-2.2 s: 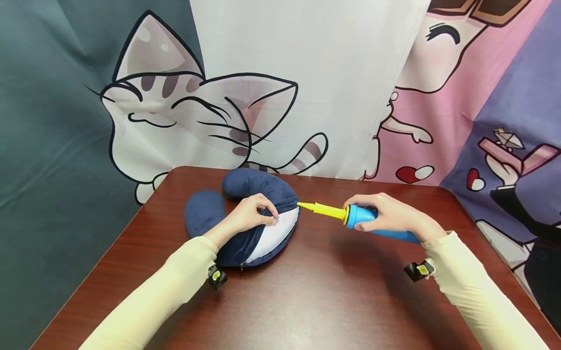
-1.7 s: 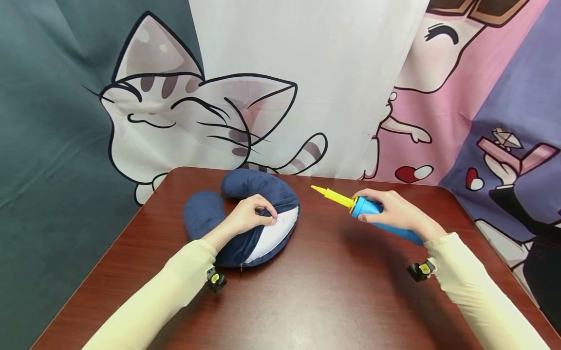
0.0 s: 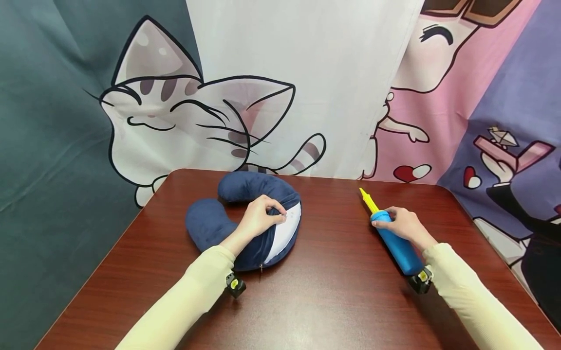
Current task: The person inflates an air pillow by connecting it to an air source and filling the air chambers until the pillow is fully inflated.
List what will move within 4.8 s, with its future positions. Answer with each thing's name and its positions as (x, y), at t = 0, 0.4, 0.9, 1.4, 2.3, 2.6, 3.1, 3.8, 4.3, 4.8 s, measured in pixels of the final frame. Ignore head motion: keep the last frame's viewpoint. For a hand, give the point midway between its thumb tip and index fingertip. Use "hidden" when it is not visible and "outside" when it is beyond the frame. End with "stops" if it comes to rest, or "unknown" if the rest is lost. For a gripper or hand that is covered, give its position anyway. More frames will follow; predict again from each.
navy U-shaped neck pillow: (283, 208) (282, 207) (282, 208) (282, 207) (272, 215) (271, 215) stops
right hand: (381, 218) (382, 219) (382, 220) (383, 218) (348, 193) (324, 194) (299, 203) (288, 212) (286, 216) (285, 219)

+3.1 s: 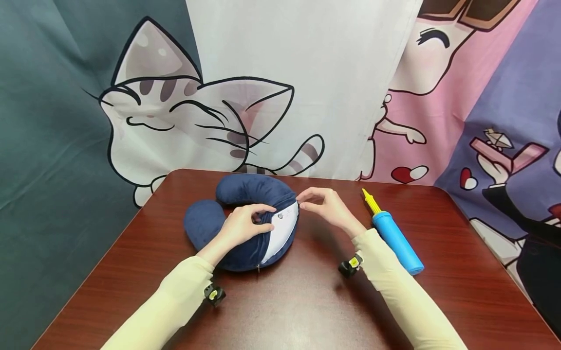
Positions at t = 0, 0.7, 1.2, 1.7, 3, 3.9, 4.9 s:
left hand: (274, 219) (274, 220) (274, 221) (274, 221) (273, 221) (269, 216) (249, 233)
right hand: (298, 203) (287, 212) (284, 216) (283, 219) (283, 222) (284, 215) (285, 213)

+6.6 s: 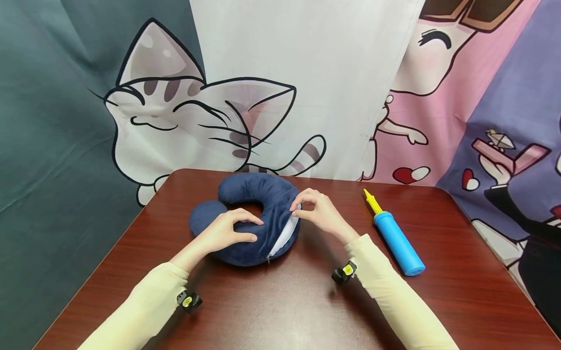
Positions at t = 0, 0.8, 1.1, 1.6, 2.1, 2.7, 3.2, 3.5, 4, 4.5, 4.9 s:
left hand: (258, 232) (263, 233) (262, 233) (264, 234) (266, 232) (264, 230) (258, 239) (259, 249) stops
right hand: (291, 212) (301, 222) (299, 224) (299, 230) (298, 225) (296, 226) (286, 248) (280, 261) (276, 261) (279, 261) (287, 256)

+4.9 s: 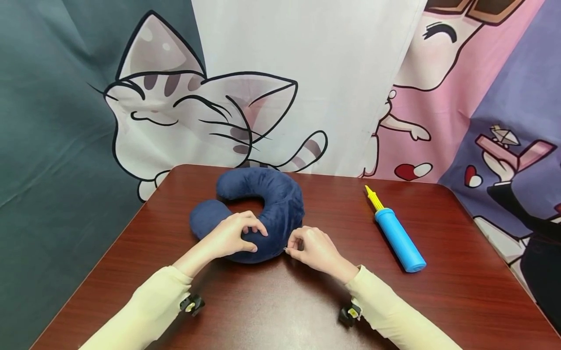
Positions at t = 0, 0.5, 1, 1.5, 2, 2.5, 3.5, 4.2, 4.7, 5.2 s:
left hand: (260, 245) (260, 245) (261, 245) (259, 242) (264, 232) (279, 227) (277, 231) (278, 232) (273, 235) (267, 237)
right hand: (287, 253) (295, 244) (299, 236) (299, 239) (293, 245) (291, 243) (302, 237) (308, 226) (308, 231) (311, 227)

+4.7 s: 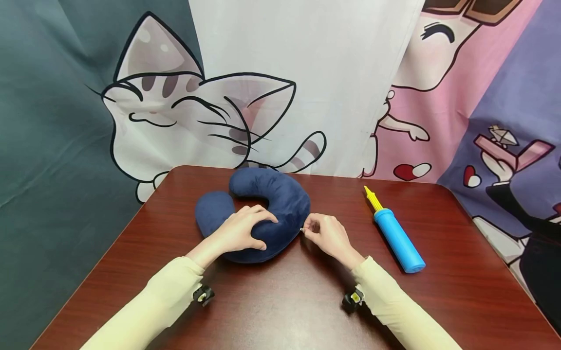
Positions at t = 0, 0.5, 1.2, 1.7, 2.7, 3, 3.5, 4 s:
left hand: (272, 236) (266, 238) (282, 226) (282, 229) stops
right hand: (306, 232) (310, 228) (310, 228) (311, 227) (315, 213) (316, 211) (316, 205) (313, 203)

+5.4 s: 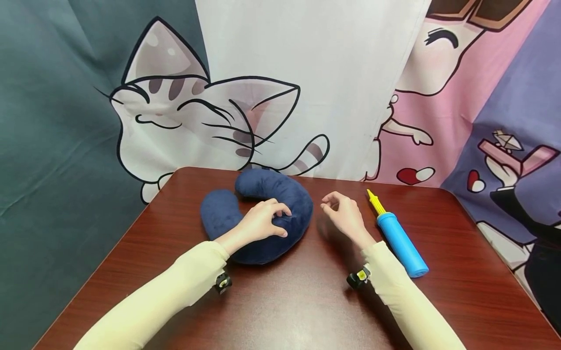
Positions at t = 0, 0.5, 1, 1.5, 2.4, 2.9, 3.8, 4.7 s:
left hand: (289, 227) (292, 219) (259, 220) (242, 226) (255, 230) (264, 233) (274, 232) (261, 238)
right hand: (323, 204) (326, 209) (325, 220) (326, 220) (322, 223) (319, 226) (325, 223) (327, 221)

